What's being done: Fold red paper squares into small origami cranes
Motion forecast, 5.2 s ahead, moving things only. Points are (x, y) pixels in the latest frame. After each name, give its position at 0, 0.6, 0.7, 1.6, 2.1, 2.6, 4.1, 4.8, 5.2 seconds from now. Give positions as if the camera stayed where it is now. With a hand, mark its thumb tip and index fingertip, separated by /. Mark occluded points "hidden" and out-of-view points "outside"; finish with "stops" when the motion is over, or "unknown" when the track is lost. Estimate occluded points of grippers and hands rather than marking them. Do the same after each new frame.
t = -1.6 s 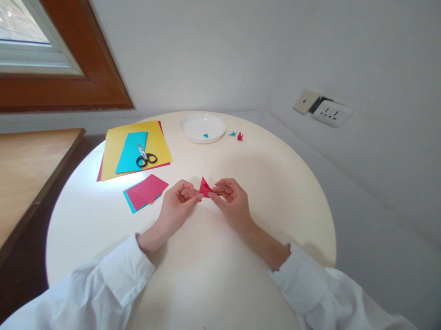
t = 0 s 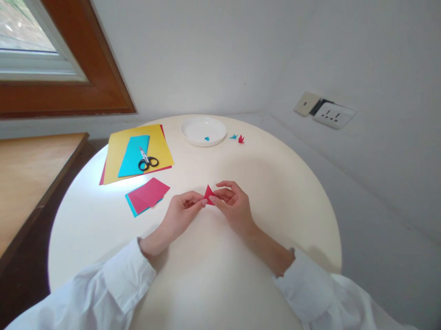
folded red origami paper: (209, 195) (213, 206) (214, 205) (214, 207) (209, 200) (210, 197) (209, 199) (211, 205) (208, 203)

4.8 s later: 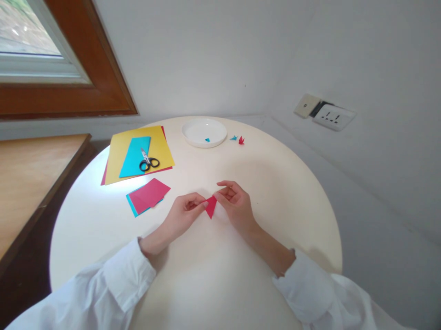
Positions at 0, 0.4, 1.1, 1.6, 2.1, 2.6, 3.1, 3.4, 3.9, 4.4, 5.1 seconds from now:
folded red origami paper: (211, 205) (208, 204) (206, 204) (209, 202) (207, 200) (206, 201) (206, 201) (207, 201) (207, 201) (205, 200) (210, 194)
left hand: (212, 202)/(208, 212) (205, 199)/(204, 209) (206, 197)/(204, 207) (212, 200)/(207, 208) (204, 198)/(204, 202) (204, 197)/(205, 200) (204, 198)/(204, 201) (206, 199)/(205, 201) (207, 200)/(205, 204) (210, 203)/(210, 209) (205, 199)/(205, 204)
right hand: (214, 194)/(218, 186) (216, 193)/(218, 188) (215, 196)/(217, 188) (215, 194)/(217, 189) (210, 199)/(211, 201) (210, 199)/(210, 203) (210, 199)/(210, 203) (209, 199)/(209, 204) (210, 200)/(209, 205) (211, 199)/(210, 204) (215, 193)/(215, 197)

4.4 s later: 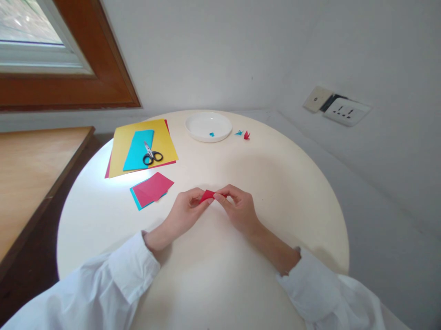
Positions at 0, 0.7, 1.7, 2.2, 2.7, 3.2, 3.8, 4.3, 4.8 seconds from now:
folded red origami paper: (209, 195) (215, 189) (213, 191) (214, 190) (215, 191) (216, 195) stops
left hand: (215, 199)/(214, 204) (209, 194)/(209, 200) (208, 198)/(212, 191) (208, 193)/(210, 189) (207, 193)/(209, 191) (211, 199)/(214, 194) (210, 196)/(210, 196) stops
right hand: (215, 194)/(214, 199) (220, 188)/(220, 192) (219, 187)/(219, 192) (212, 195)/(216, 182) (214, 195)/(216, 184) (221, 195)/(216, 193) stops

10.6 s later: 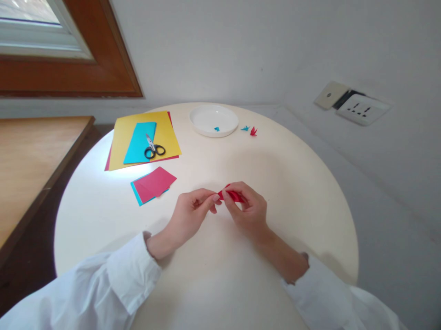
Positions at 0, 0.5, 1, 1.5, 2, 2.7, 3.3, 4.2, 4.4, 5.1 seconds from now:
folded red origami paper: (229, 195) (228, 194) (227, 194) (225, 194) (219, 188) (220, 191) (220, 189) (215, 195) stops
left hand: (219, 195)/(221, 204) (217, 195)/(220, 204) (218, 196)/(220, 205) (222, 198)/(223, 202) (215, 191)/(215, 199) (217, 194)/(218, 201) (220, 196)/(219, 181) (209, 192)/(213, 191) (208, 191)/(211, 193) (217, 195)/(211, 190)
right hand: (225, 194)/(223, 196) (223, 193)/(223, 193) (223, 193)/(222, 192) (221, 193)/(220, 192) (222, 194)/(222, 186) (222, 194)/(219, 190) (226, 191)/(222, 188) (222, 195)/(213, 191) stops

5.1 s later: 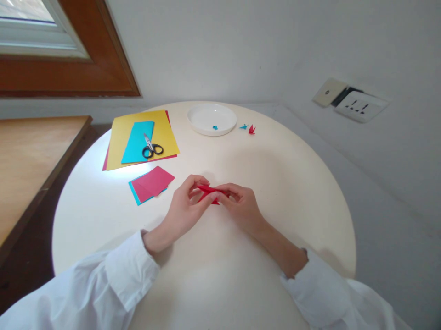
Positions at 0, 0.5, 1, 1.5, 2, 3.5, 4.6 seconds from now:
folded red origami paper: (212, 192) (211, 191) (206, 194) (209, 196) (206, 194) stops
left hand: (215, 193)/(209, 187) (213, 193)/(212, 189) (207, 197)/(212, 192) (217, 199)/(213, 195) (215, 195)/(213, 195) (212, 192)/(211, 194) (211, 193)/(204, 195)
right hand: (216, 193)/(211, 191) (217, 193)/(219, 191) (219, 195)/(216, 193) (219, 200)/(216, 195) (217, 196)/(217, 195) (215, 198)/(216, 198) (214, 196)/(217, 198)

